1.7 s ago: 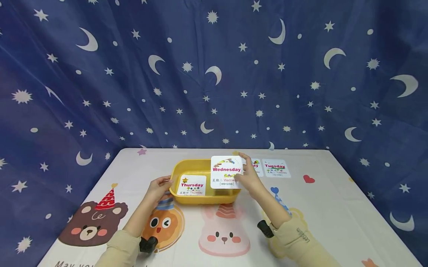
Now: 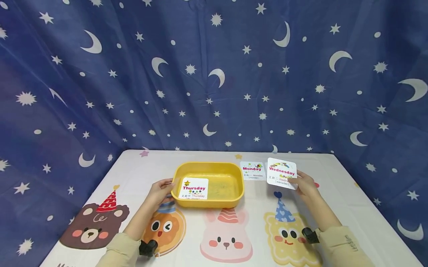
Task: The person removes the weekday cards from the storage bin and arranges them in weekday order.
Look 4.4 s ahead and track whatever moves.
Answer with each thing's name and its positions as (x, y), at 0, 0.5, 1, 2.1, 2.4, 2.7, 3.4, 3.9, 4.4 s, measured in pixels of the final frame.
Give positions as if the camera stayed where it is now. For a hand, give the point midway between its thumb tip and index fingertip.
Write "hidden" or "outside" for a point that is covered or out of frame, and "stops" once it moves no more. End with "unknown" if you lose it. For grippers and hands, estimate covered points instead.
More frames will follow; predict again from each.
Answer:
Wednesday card: (282, 173) (295, 177) (308, 174) stops
right hand: (291, 175) (305, 176) (317, 178) (321, 175) (319, 179) (320, 181) (322, 180) (324, 177) (310, 176)

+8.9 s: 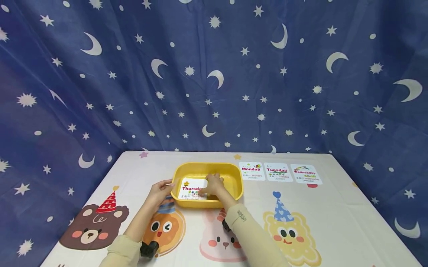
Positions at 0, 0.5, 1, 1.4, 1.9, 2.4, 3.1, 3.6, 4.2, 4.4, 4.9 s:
Thursday card: (193, 189) (193, 189) (194, 189) (196, 187) (198, 184) (203, 177) (216, 179) (225, 187) (243, 192) (251, 194) (266, 194)
right hand: (201, 186) (201, 188) (202, 187) (204, 184) (205, 179) (213, 171) (226, 171) (236, 177) (254, 182) (262, 183) (276, 184)

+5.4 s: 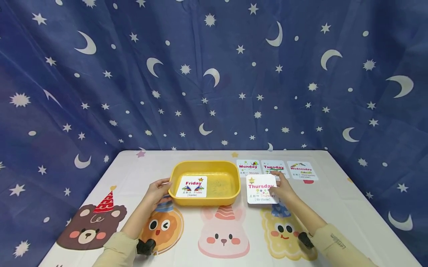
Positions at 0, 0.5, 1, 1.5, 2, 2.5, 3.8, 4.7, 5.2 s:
Thursday card: (263, 189) (257, 190) (255, 190) stops
right hand: (270, 182) (264, 184) (261, 185) (261, 186) (259, 187) (258, 185) (248, 187) (218, 174) (210, 175)

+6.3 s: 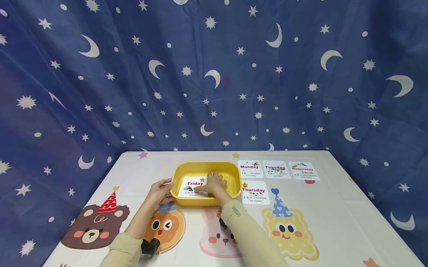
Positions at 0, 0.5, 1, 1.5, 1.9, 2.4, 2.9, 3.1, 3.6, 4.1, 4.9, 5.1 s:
Friday card: (193, 187) (194, 187) (196, 184) (195, 184) (196, 181) (197, 175) (202, 178) (204, 179) (210, 180) (231, 177) (268, 184) (279, 186)
right hand: (201, 181) (200, 185) (202, 183) (201, 183) (202, 176) (204, 165) (210, 166) (212, 167) (220, 169) (241, 166) (278, 173) (289, 175)

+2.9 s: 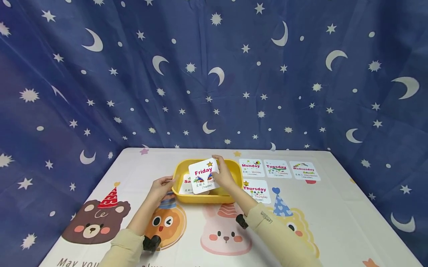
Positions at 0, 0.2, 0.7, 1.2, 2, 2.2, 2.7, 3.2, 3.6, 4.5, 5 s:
Friday card: (204, 176) (206, 177) (213, 178) (234, 176) (270, 183) (281, 185) (289, 188) (287, 190) (285, 191) stops
right hand: (212, 164) (215, 165) (222, 167) (244, 165) (280, 172) (291, 174) (298, 178) (295, 181) (291, 183) stops

